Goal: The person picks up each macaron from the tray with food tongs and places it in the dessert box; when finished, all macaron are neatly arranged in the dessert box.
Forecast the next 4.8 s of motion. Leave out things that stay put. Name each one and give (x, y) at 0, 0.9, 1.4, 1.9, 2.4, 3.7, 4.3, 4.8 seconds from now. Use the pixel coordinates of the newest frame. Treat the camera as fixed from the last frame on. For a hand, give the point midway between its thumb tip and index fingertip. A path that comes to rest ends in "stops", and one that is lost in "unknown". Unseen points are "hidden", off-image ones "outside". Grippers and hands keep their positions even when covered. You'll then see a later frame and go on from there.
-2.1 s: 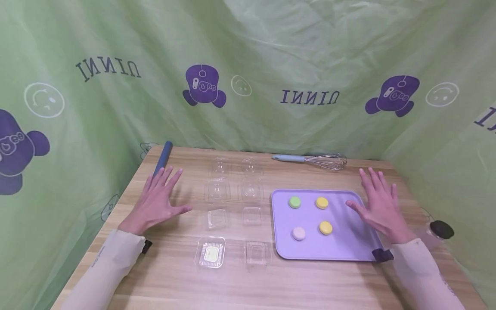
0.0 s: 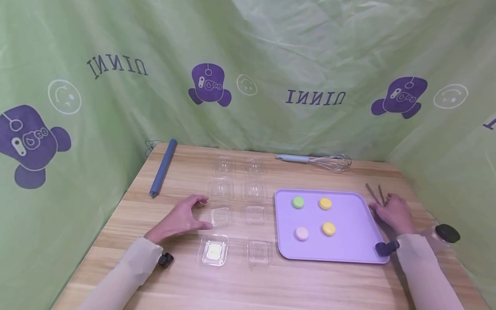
metal food tongs: (380, 200) (379, 200) (380, 199) (385, 196) (386, 186) (318, 200) stops
right hand: (384, 201) (385, 201) (384, 203) (390, 200) (391, 190) (322, 204) (320, 207) (319, 207)

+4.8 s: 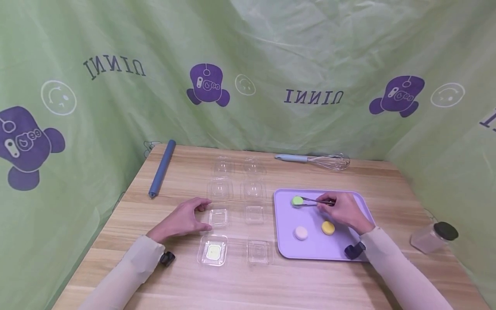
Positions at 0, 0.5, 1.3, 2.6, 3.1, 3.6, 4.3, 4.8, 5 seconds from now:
metal food tongs: (315, 202) (317, 199) (330, 177) (280, 165) (251, 183) (233, 201) (228, 214) stops
green macaron: (298, 201) (300, 196) (312, 169) (261, 159) (231, 181) (215, 203) (213, 218) stops
right hand: (319, 207) (322, 202) (336, 179) (287, 168) (256, 185) (238, 203) (232, 215) stops

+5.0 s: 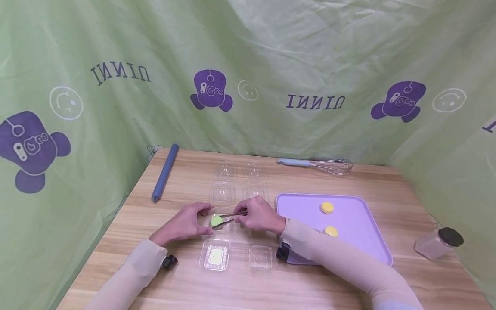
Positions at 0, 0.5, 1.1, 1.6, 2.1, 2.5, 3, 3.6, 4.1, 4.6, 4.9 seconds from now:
metal food tongs: (230, 218) (230, 218) (232, 212) (248, 196) (278, 179) (305, 171) (340, 171) (356, 179) (351, 184) (343, 187) (344, 194)
left hand: (213, 222) (213, 222) (213, 221) (213, 221) (213, 221) (214, 220) (216, 209) (245, 210) (251, 215) stops
right hand: (234, 221) (235, 221) (236, 214) (251, 198) (282, 181) (309, 173) (344, 173) (362, 184) (359, 189) (353, 192) (352, 198)

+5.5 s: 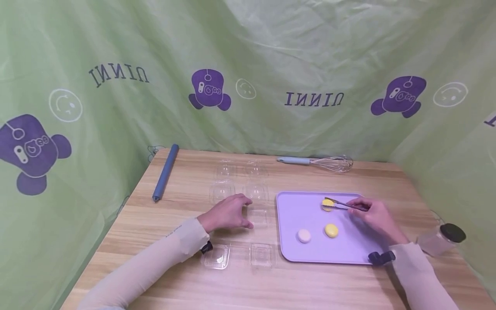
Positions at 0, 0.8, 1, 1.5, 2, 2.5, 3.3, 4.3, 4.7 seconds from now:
metal food tongs: (343, 205) (344, 206) (343, 206) (353, 185) (347, 163) (317, 161) (283, 196) (273, 213) (273, 213)
yellow macaron: (327, 205) (327, 204) (326, 203) (337, 176) (331, 152) (300, 153) (265, 196) (258, 215) (258, 216)
right hand: (350, 209) (349, 210) (349, 209) (359, 188) (353, 166) (324, 163) (287, 198) (277, 215) (276, 215)

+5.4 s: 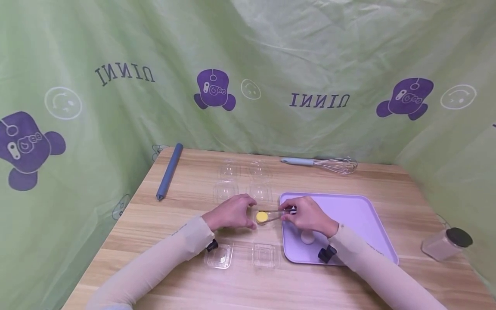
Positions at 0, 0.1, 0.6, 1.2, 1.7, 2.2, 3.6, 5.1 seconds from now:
metal food tongs: (276, 214) (276, 213) (279, 205) (297, 184) (323, 185) (332, 189) (329, 231) (325, 236)
left hand: (256, 218) (256, 217) (255, 207) (228, 200) (209, 231) (213, 246) (214, 251) (213, 253)
right hand: (281, 216) (281, 215) (284, 208) (302, 187) (329, 188) (338, 193) (334, 235) (330, 239)

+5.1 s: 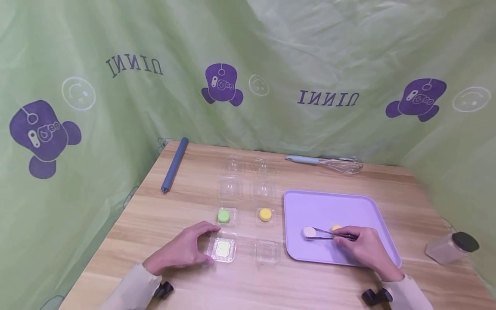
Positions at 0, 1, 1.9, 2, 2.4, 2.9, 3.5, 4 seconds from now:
metal food tongs: (329, 235) (330, 196) (251, 213) (248, 219) (244, 237) (242, 239) stops
pink macaron: (309, 232) (310, 189) (231, 217) (228, 225) (227, 243) (226, 247) stops
right hand: (335, 239) (337, 199) (258, 213) (254, 220) (250, 236) (247, 241) stops

